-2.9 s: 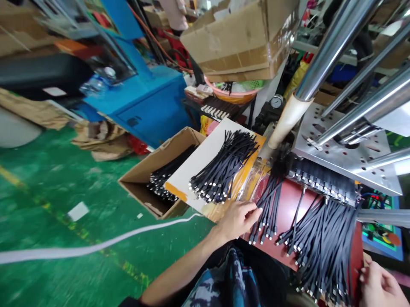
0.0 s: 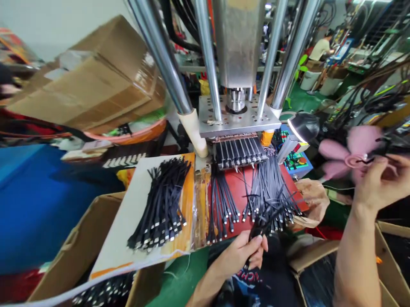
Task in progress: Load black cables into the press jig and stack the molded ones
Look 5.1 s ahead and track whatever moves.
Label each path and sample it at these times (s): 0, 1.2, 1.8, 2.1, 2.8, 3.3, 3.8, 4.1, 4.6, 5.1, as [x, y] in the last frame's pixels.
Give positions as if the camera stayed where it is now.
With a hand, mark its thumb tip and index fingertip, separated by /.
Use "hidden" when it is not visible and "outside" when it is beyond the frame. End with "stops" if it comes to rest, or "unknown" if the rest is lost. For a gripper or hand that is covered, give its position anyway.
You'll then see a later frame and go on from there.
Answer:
flat black cable: hidden hidden [240, 184] [240, 184] [235, 199] [240, 199] [241, 193] [243, 193] [239, 202] [238, 202]
left hand: [263, 238]/[265, 251] [145, 237]/[149, 218] [222, 232]/[224, 224] [219, 207]/[225, 210] [240, 202]/[244, 209] [243, 198]/[249, 204] [243, 213]/[245, 225] [241, 217]/[243, 226] [239, 186]/[242, 187] [240, 187]/[241, 192]
right hand: [362, 166]/[342, 159] [163, 178]/[177, 173] [233, 213]/[236, 218] [241, 209]/[248, 213] [247, 197]/[254, 207] [243, 219]/[252, 234] [242, 199]/[243, 201] [236, 202]/[236, 209] [237, 210]/[242, 220] [243, 209]/[240, 209]

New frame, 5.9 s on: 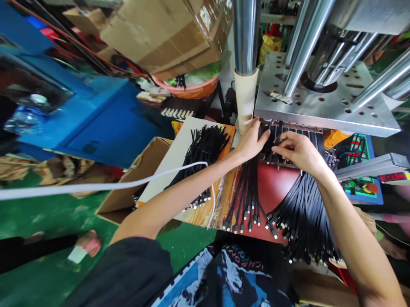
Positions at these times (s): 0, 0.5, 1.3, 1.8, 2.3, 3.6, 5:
left hand: [266, 132]/[268, 122] [262, 162]/[270, 155] [267, 170]/[273, 154] [273, 151]/[276, 135] [275, 124]/[272, 126] [269, 171]/[273, 156] [252, 190]/[248, 201]
right hand: [270, 148]/[278, 147] [267, 140]/[276, 143] [279, 139]/[278, 138] [282, 141]/[277, 136] [284, 122]/[276, 118] [282, 159]/[274, 149] [266, 212]/[268, 222]

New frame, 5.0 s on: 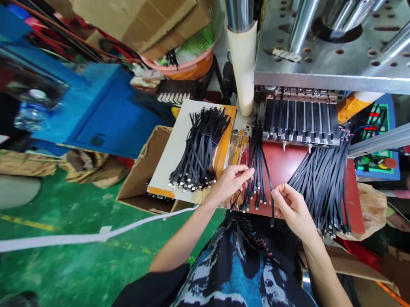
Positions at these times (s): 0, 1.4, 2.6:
flat black cable: [270, 186] [290, 195] [289, 115]
left hand: [256, 170]/[253, 181] [314, 195]/[297, 191] [278, 143]/[288, 133]
right hand: [272, 190]/[274, 200] [287, 198]/[288, 209] [288, 111]/[292, 119]

